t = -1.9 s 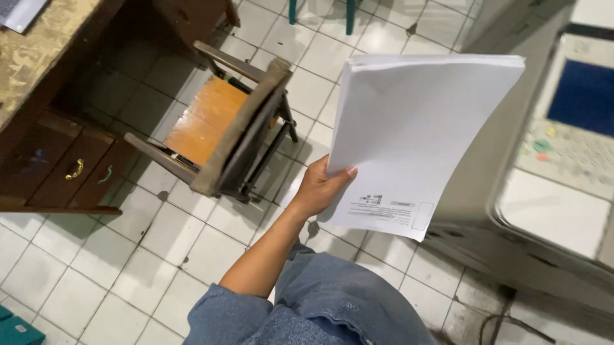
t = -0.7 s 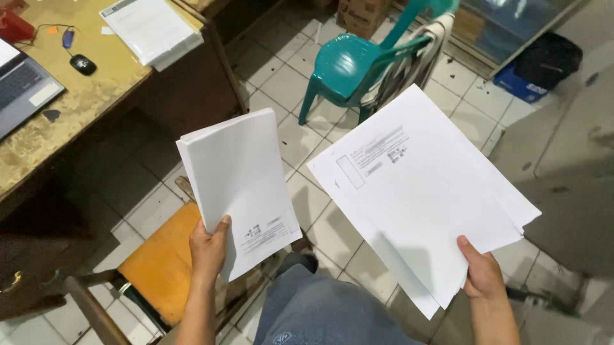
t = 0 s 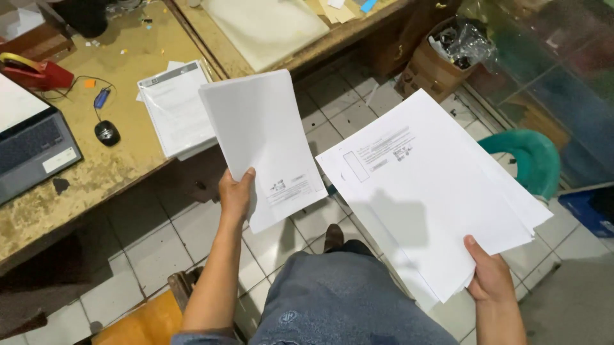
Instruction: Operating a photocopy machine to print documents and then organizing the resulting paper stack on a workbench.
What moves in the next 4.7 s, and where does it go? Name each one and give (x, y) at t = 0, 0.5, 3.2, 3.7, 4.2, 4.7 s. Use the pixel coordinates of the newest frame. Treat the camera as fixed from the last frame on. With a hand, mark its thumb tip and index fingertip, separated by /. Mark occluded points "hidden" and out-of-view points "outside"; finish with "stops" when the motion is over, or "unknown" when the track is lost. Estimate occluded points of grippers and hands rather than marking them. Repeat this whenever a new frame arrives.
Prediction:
thick stack of printed white paper: (264, 149) (218, 64) (191, 90) stops
stack of printed white sheets: (432, 192) (377, 80) (277, 45) (282, 38) (295, 33) outside
left hand: (249, 174)/(245, 170) (208, 74)/(199, 74) (244, 38)/(226, 43) (249, 39)/(241, 48) (264, 43)/(258, 50) (261, 19)/(253, 16)
right hand: (472, 245)/(474, 232) (409, 101)/(410, 100) (408, 47)/(408, 55) outside (339, 5)/(338, 7) outside

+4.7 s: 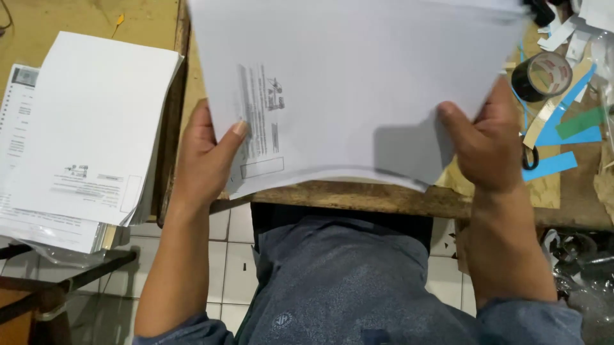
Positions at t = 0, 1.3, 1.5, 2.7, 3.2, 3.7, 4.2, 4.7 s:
stack of printed white sheets: (350, 91) (330, 115) (382, 117) (424, 137) (418, 138) (423, 145) (432, 94) (431, 111)
cream cutting mat: (313, 35) (313, 35) (295, 152) (359, 98) stops
left hand: (249, 131)/(243, 109) (236, 111)/(230, 85) (258, 109)/(250, 86) (340, 140)/(319, 116) (343, 150)/(327, 122) (348, 148)/(329, 120) (322, 159)/(298, 120) (357, 167)/(343, 152)
right hand: (439, 112)/(454, 89) (424, 126)/(435, 113) (475, 150)/(491, 136) (509, 146)/(536, 135) (432, 157)/(531, 81) (438, 141)/(472, 49) (518, 131)/(524, 120) (427, 174)/(428, 164)

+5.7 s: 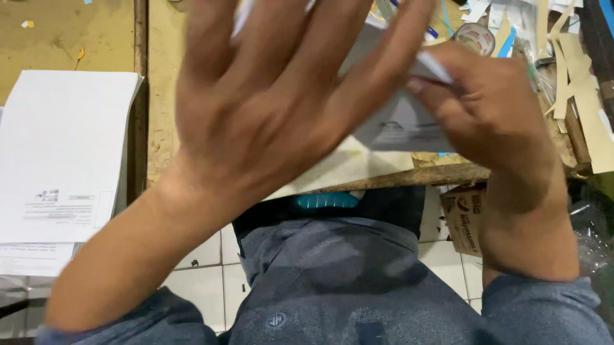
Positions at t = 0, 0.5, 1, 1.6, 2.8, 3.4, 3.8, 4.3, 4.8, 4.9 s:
stack of printed white sheets: (393, 96) (389, 60) (316, 87) (318, 112) stops
left hand: (343, 43)/(348, 48) (312, 112)/(302, 115) (295, 114)/(291, 121) (292, 127)/(260, 94) (329, 193)/(328, 161) (300, 165)/(320, 145) (325, 192)/(319, 155) (296, 164)/(306, 137) (316, 181)/(318, 157) (309, 173)/(314, 152)
right hand: (413, 88)/(407, 79) (426, 113)/(425, 106) (380, 125)/(386, 116) (365, 155)/(366, 150) (383, 161)/(375, 162) (383, 167)/(378, 167) (380, 165)/(379, 166) (376, 171)/(372, 168) (382, 166)/(379, 165) (381, 168)/(377, 166)

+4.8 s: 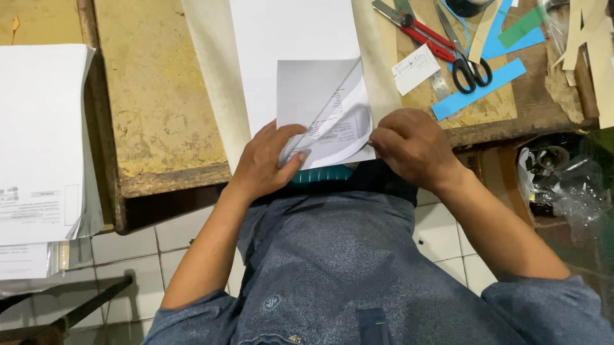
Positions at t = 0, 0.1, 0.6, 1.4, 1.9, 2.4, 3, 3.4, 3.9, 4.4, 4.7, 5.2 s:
left hand: (303, 158)/(303, 131) (295, 150)/(298, 127) (306, 163)/(303, 137) (236, 116)/(238, 101) (291, 149)/(300, 132) (307, 160)/(304, 137) (282, 147)/(298, 129) (296, 152)/(299, 134) (306, 164)/(307, 138) (287, 144)/(290, 133) (285, 140)/(273, 103) (314, 167)/(307, 138)
right hand: (374, 137)/(372, 137) (373, 141)/(369, 138) (377, 138)/(365, 127) (375, 137)/(365, 129) (375, 136)/(364, 129) (369, 134)/(366, 129) (374, 139)/(367, 136) (372, 135)/(374, 135) (370, 139)/(371, 140) (370, 144)/(364, 135) (371, 146)/(364, 136) (366, 135)/(360, 129)

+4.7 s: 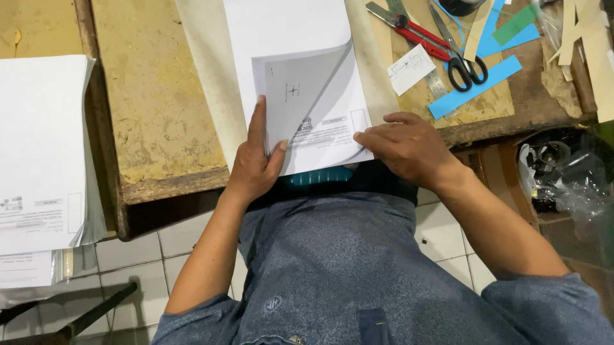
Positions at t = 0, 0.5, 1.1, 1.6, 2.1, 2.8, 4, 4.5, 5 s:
left hand: (282, 144)/(269, 107) (312, 170)/(304, 141) (283, 146)/(286, 136) (313, 170)/(307, 141) (283, 147)/(287, 138) (296, 157)/(298, 140) (310, 172)/(304, 144) (295, 156)/(300, 144) (285, 154)/(300, 142)
right hand: (368, 147)/(361, 137) (363, 136)/(356, 131) (370, 145)/(364, 141) (366, 137)/(370, 138) (369, 140)/(365, 136) (369, 139)/(367, 132) (372, 139)/(375, 144) (370, 146)/(371, 144) (368, 141)/(360, 139)

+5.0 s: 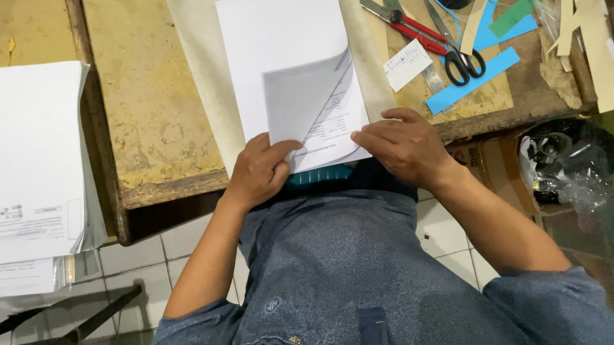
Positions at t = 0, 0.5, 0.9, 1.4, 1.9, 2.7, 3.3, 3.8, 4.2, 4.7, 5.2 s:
left hand: (281, 154)/(296, 141) (294, 158)/(294, 145) (274, 147)/(271, 114) (301, 167)/(299, 143) (281, 148)/(285, 138) (272, 146)/(275, 116) (303, 167)/(298, 143) (268, 142)/(266, 121) (306, 170)/(303, 145) (294, 158)/(294, 151) (286, 155)/(294, 137)
right hand: (364, 139)/(356, 137) (383, 147)/(380, 137) (371, 157)/(368, 149) (366, 138)/(364, 140) (361, 143)/(355, 137) (362, 140)/(354, 136) (364, 131)/(359, 129) (367, 139)/(364, 137) (368, 138)/(365, 139) (368, 137)/(369, 134) (365, 139)/(361, 137)

